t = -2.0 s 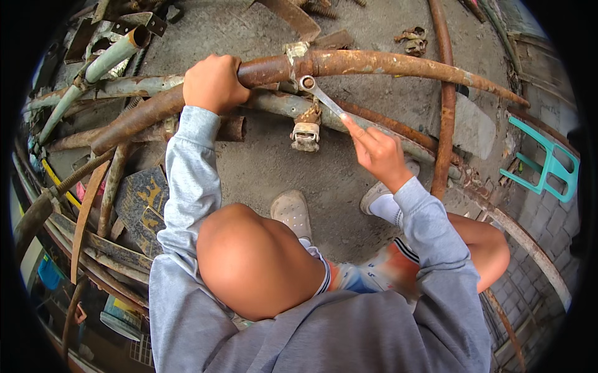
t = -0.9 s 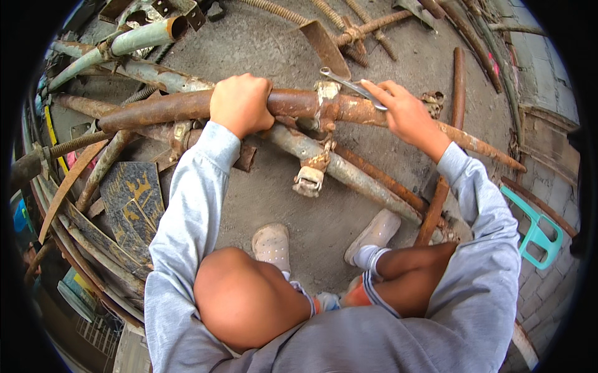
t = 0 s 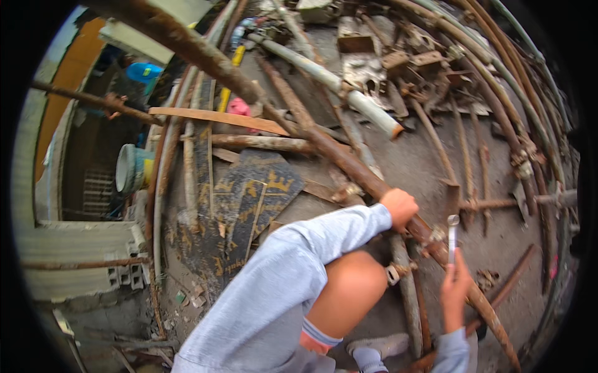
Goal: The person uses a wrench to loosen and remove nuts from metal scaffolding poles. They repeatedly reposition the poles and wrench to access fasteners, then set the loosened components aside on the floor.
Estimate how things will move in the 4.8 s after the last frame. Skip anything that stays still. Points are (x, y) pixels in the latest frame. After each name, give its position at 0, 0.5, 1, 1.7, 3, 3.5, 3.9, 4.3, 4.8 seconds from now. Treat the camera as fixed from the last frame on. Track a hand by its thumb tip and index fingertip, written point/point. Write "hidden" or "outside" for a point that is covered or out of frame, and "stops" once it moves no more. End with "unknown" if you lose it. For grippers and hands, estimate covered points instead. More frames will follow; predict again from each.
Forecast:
silver wrench: (452, 242) (422, 270) (421, 263) (417, 254) (444, 245) (442, 246) (446, 234) (443, 239) (443, 244)
rusty scaffolding pole with clamp: (428, 239) (441, 252) (446, 247) (450, 239) (437, 244) (438, 241) (442, 234) (438, 240) (439, 243)
left hand: (399, 224)/(402, 214) (399, 217)/(404, 209) (404, 210)/(408, 197) (396, 202)/(402, 182) (397, 215)/(403, 204) (397, 213)/(402, 204) (398, 208)/(404, 198) (396, 210)/(401, 203) (396, 213)/(402, 204)
right hand: (454, 262)/(460, 246) (406, 289)/(419, 278) (404, 284)/(416, 271) (399, 272)/(402, 266) (466, 238)/(470, 236) (466, 246)/(470, 243) (464, 232)/(467, 234) (462, 234)/(467, 237) (467, 237)/(471, 240)

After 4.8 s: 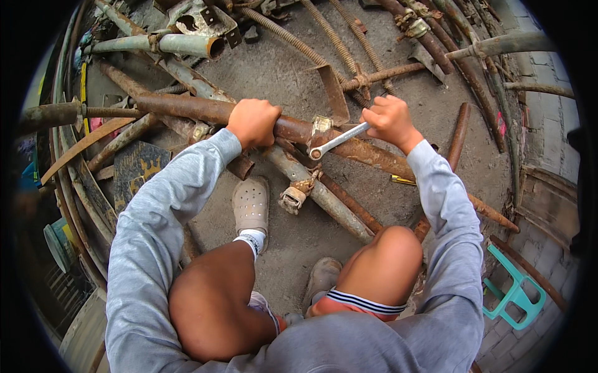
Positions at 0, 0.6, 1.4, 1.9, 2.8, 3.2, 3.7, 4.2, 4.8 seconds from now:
silver wrench: (340, 140) (343, 137) (347, 131) (326, 168) (320, 171) (353, 155) (361, 130) (352, 130) (384, 117)
rusty scaffolding pole with clamp: (335, 141) (334, 136) (334, 134) (340, 134) (340, 134) (341, 130) (320, 126) (314, 127) (340, 133)
left hand: (265, 133)/(268, 120) (264, 127)/(267, 116) (270, 120)/(271, 111) (271, 121)/(272, 111) (271, 120)/(273, 109) (271, 121)/(274, 107) (283, 127)/(283, 118) (274, 128)/(272, 116) (273, 121)/(276, 110)
right hand: (366, 120)/(373, 122) (366, 125)/(377, 125) (375, 151)/(376, 140) (328, 214)/(332, 185) (314, 202)/(325, 180) (376, 172)/(383, 170) (381, 107)/(390, 113) (366, 105)/(375, 111) (392, 125)/(410, 122)

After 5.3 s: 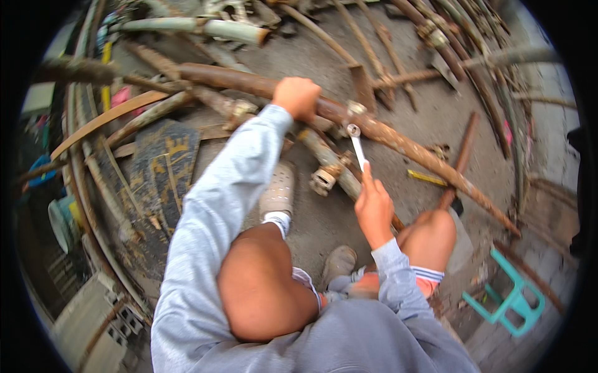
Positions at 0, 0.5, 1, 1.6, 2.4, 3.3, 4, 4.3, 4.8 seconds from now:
silver wrench: (359, 151) (360, 154) (362, 150) (381, 145) (388, 127) (354, 175) (351, 160) (353, 157) (381, 144)
rusty scaffolding pole with clamp: (364, 125) (349, 115) (349, 113) (350, 112) (348, 116) (363, 127) (364, 131) (362, 131) (360, 122)
left hand: (307, 111)/(306, 102) (320, 114)/(322, 104) (319, 114)/(321, 104) (319, 112)/(321, 103) (319, 115)/(321, 107) (312, 118)/(313, 108) (302, 113)/(305, 105) (301, 115)/(302, 105) (314, 115)/(313, 103)
right hand: (367, 189)/(368, 163) (361, 188)/(360, 164) (366, 184)/(370, 158) (397, 164)/(392, 149) (413, 126)/(408, 122) (355, 202)/(350, 204) (352, 191)/(356, 171) (360, 188)/(360, 169) (398, 156)/(394, 145)

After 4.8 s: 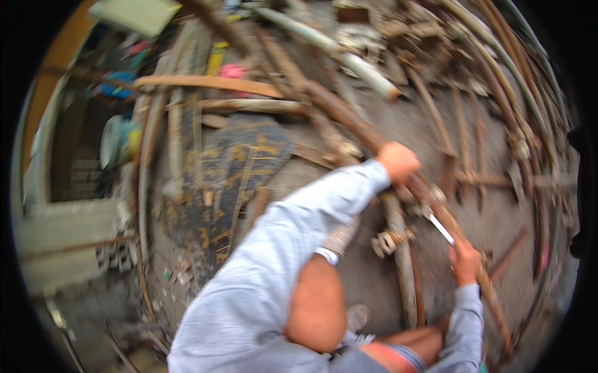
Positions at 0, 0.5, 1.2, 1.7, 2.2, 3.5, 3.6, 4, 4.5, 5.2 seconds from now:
silver wrench: (442, 229) (447, 217) (418, 243) (412, 237) (449, 222) (415, 235) (414, 234) (421, 228) (437, 214) (422, 235)
left hand: (399, 181)/(402, 171) (398, 183)/(401, 175) (396, 185)/(400, 172) (391, 175)/(395, 169) (402, 177)/(405, 168) (390, 175)/(395, 168) (390, 175)/(395, 167) (388, 171)/(392, 163) (388, 176)/(396, 167) (392, 172)/(397, 166)
right hand: (451, 245)/(452, 233) (463, 208)/(470, 215) (421, 273)/(426, 257) (399, 270)/(411, 253) (457, 238)/(468, 228) (403, 267)/(418, 250) (401, 265)/(416, 248) (425, 264)/(425, 239) (461, 203)/(461, 202) (401, 273)/(420, 253)

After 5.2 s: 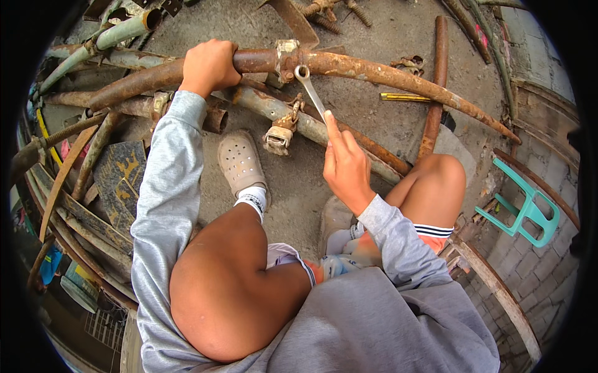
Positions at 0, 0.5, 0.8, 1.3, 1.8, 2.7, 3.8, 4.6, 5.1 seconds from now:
silver wrench: (314, 95) (303, 98) (322, 79) (215, 30) (204, 35) (201, 41) (209, 24) (213, 18) (322, 107)
rusty scaffolding pole with clamp: (310, 62) (311, 62) (304, 60) (305, 64) (258, 74) (253, 71) (265, 69) (292, 65) (311, 64)
left hand: (228, 68)/(229, 58) (230, 68)/(230, 57) (225, 69)/(227, 57) (236, 75)/(235, 63) (249, 77)/(243, 69) (253, 74)/(250, 63) (236, 80)/(234, 69) (229, 80)/(229, 68) (231, 71)/(231, 59)
right hand: (328, 150)/(327, 115) (320, 154)/(314, 116) (365, 84)/(344, 72) (295, 24)/(275, 18) (193, 45)/(210, 45) (197, 47)/(206, 39) (226, 24)/(226, 22) (231, 28)/(229, 18) (337, 137)/(334, 117)

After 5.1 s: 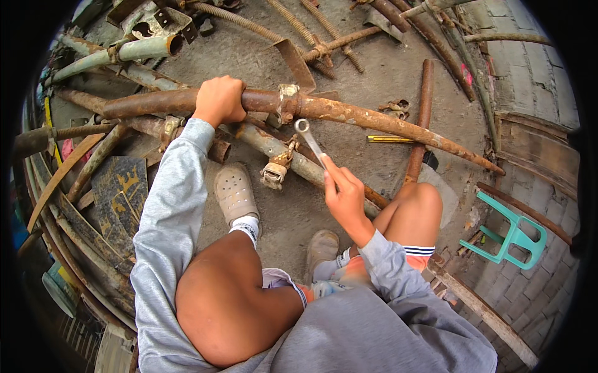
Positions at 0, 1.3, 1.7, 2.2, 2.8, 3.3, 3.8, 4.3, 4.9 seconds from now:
silver wrench: (314, 146) (275, 106) (272, 133) (294, 148) (299, 141) (318, 125) (305, 74) (286, 102) (262, 140)
rusty scaffolding pole with clamp: (306, 106) (300, 102) (308, 103) (305, 103) (304, 102) (304, 99) (286, 98) (301, 99) (298, 117)
left hand: (235, 106)/(236, 95) (221, 112)/(212, 79) (208, 109)/(192, 84) (248, 118)/(248, 78) (247, 109)/(242, 93) (250, 110)/(245, 92) (264, 113)/(257, 97) (260, 104)/(257, 90) (233, 128)/(236, 107)
right hand: (326, 175)/(324, 157) (236, 74)/(218, 68) (208, 186)/(224, 181) (285, 200)/(301, 201) (308, 192)/(308, 162) (355, 152)/(331, 136) (319, 45)/(307, 45) (236, 61)/(235, 45) (197, 180)/(217, 176)

